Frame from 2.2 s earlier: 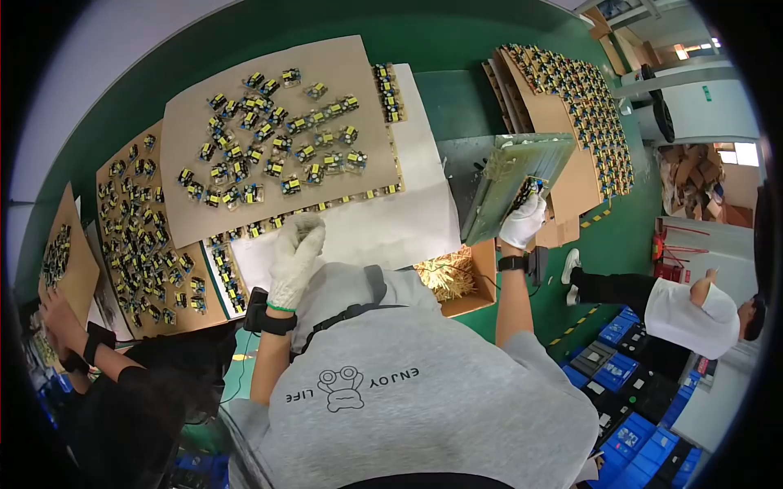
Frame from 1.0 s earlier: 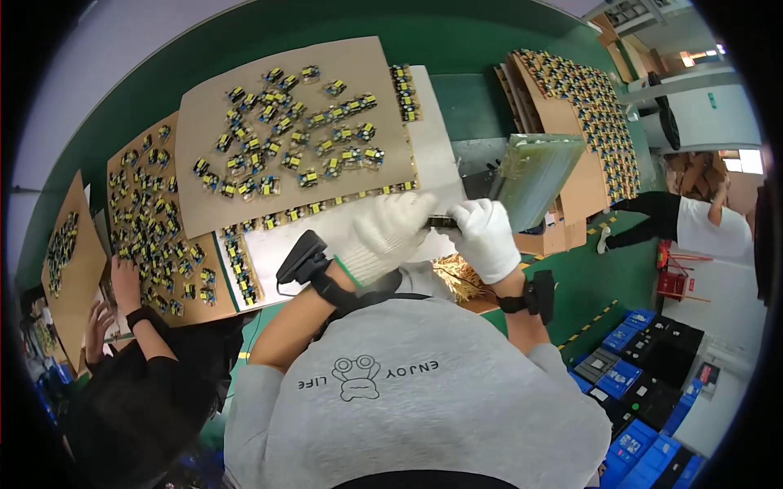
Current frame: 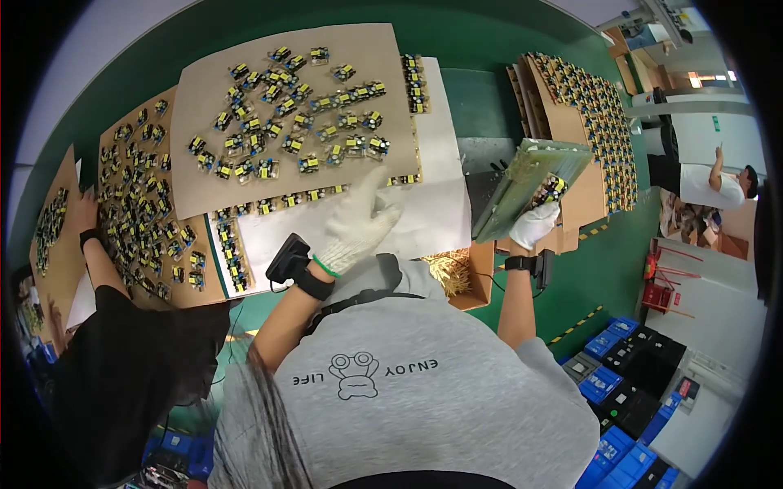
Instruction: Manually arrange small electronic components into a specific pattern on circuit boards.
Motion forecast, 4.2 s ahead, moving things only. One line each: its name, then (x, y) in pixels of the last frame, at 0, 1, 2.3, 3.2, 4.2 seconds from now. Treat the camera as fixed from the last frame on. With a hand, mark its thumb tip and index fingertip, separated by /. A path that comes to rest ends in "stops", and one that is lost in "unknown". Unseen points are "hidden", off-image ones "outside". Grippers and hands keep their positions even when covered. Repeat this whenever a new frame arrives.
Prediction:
circuit board strip with yellow components: (547, 194) (416, 216) (356, 166) hidden hidden
left hand: (395, 209)/(379, 172) (423, 218)/(420, 195) (322, 169)/(323, 162) (286, 161)/(299, 158) (295, 171)/(280, 163)
right hand: (548, 203)/(542, 204) (447, 200)/(435, 194) (371, 132)/(367, 139) (400, 86)/(405, 90) (372, 50)/(385, 47)

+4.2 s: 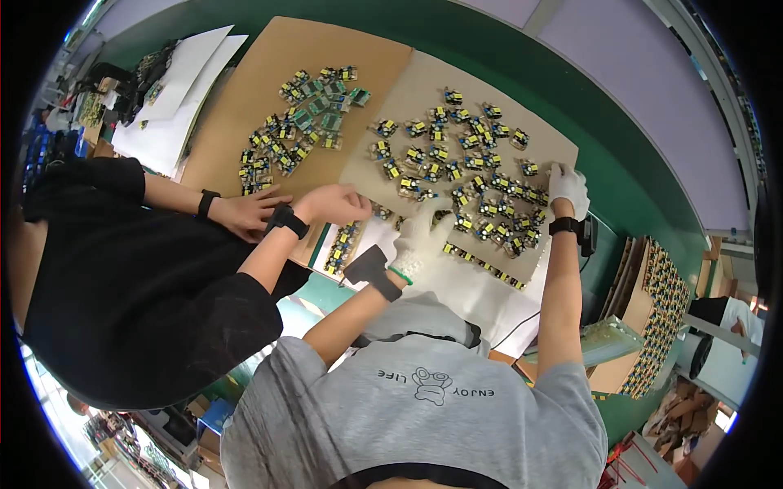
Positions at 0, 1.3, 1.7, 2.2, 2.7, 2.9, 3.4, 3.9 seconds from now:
circuit board strip with yellow components: (343, 246) (343, 246) (343, 246) (343, 246) (343, 246) (317, 217) (395, 243) (465, 273)
left hand: (452, 218)/(444, 201) (386, 192)/(362, 185) (371, 199)/(354, 175) (364, 202)/(354, 173) (322, 213)/(304, 205) (338, 243)/(304, 216) (383, 268)/(374, 230) (436, 275)/(457, 246)
right hand: (559, 164)/(567, 166) (552, 253)/(553, 254) (544, 235)/(546, 241) (556, 244)/(555, 253) (556, 243)/(573, 248) (509, 248)/(521, 247) (427, 238)/(409, 244) (457, 289)/(465, 273)

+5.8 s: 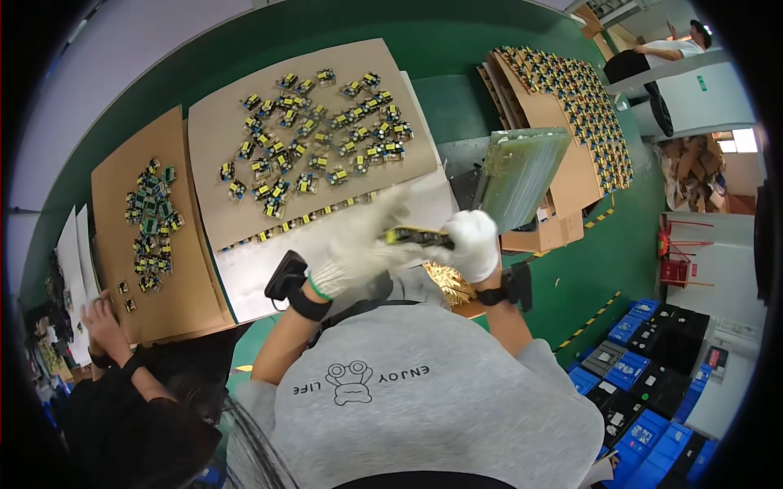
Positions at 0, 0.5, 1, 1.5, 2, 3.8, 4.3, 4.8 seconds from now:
circuit board strip with yellow components: (422, 237) (423, 223) (403, 220) (392, 206) (400, 202) (529, 193) (388, 222) (284, 226)
left hand: (415, 244)/(406, 199) (400, 232)/(413, 203) (380, 226)/(387, 207) (368, 205)/(374, 195) (377, 200)/(381, 193) (397, 221)/(395, 207) (394, 216)/(391, 197) (251, 232)/(266, 220)
right hand: (425, 249)/(446, 233) (513, 192)/(473, 174) (562, 180)/(534, 178) (556, 188)/(537, 187) (542, 189)/(532, 183) (533, 199)/(527, 196) (415, 205)/(407, 196) (304, 183)/(303, 203)

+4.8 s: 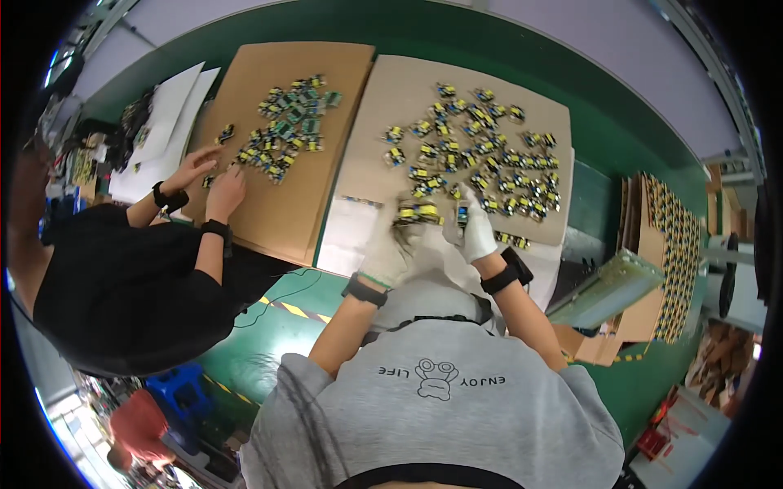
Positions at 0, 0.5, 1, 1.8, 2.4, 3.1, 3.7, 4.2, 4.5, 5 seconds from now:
circuit board strip with yellow components: (422, 215) (364, 199) (371, 148) hidden hidden hidden hidden hidden hidden hidden
left hand: (392, 201)/(409, 200) (325, 197)/(346, 195) (336, 148)/(361, 146) (362, 143)/(362, 153) (358, 148)/(335, 140) (356, 151)/(349, 160) (358, 138)/(354, 141) (359, 129)/(359, 128) (357, 123)/(355, 122) (356, 120)/(353, 120)
right hand: (461, 191)/(446, 206) (372, 171)/(384, 169) (395, 107)/(400, 119) (408, 90)/(425, 92) (536, 137)/(542, 140) (567, 171)/(571, 180) (563, 169)/(567, 168) (573, 173)/(574, 171) stops

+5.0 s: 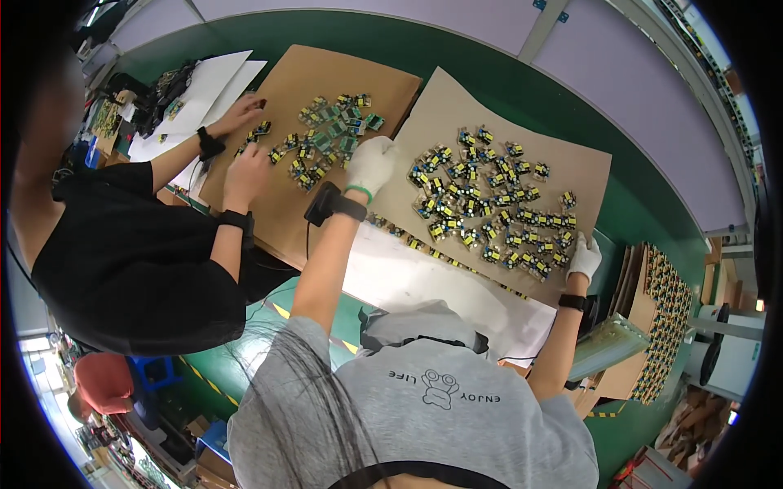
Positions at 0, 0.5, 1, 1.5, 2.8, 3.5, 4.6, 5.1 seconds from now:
grey-brown cardboard sheet with loose circuit boards: (486, 196) (500, 191) (507, 205) (523, 220) (527, 257) stops
circuit board strip with yellow components: hidden hidden hidden hidden (571, 304) (614, 349) (620, 361) (607, 369)
left hand: (396, 149)/(392, 148) (374, 130)/(373, 119) (503, 286)/(513, 296) (540, 274)/(531, 278) (555, 246)/(561, 245) (484, 283)/(477, 271) (527, 309)/(523, 297) (534, 306)/(531, 297)
right hand: (582, 233)/(582, 229) (581, 230)/(582, 228) (583, 229)/(584, 224) (570, 206)/(568, 200) (575, 293)/(573, 298) (612, 349)/(608, 352) (623, 360)/(623, 356) (608, 370)/(606, 368)

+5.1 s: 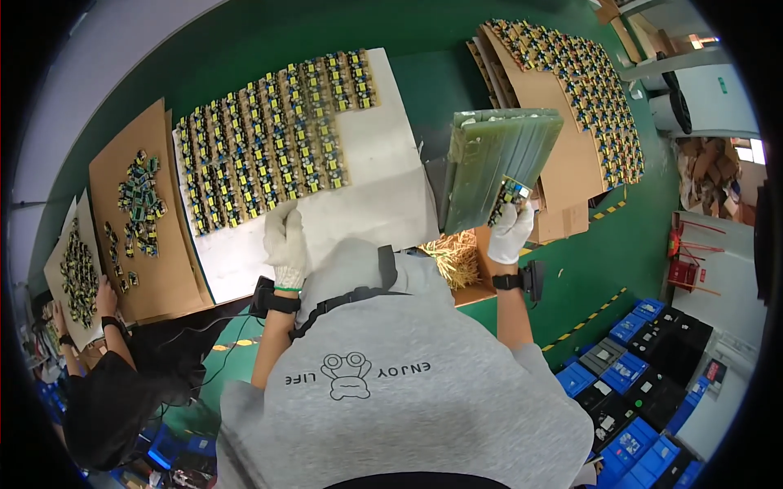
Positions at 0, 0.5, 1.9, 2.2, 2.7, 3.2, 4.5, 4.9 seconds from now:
circuit board strip with yellow components: (509, 202) (483, 210) (494, 208) (494, 207) (485, 210) (500, 209) (496, 197) (501, 195)
left hand: (294, 213)/(292, 204) (294, 216)/(293, 207) (304, 218)/(304, 210) (307, 219)/(308, 210) (319, 206)/(320, 196) (326, 203)/(325, 191) (386, 219)/(384, 200) (385, 217)/(384, 204)
right hand: (510, 202)/(509, 199) (484, 216)/(493, 204) (495, 212)/(499, 211) (500, 208)/(498, 208) (494, 215)/(490, 213) (510, 212)/(505, 207) (491, 199)/(497, 201) (505, 197)/(502, 196)

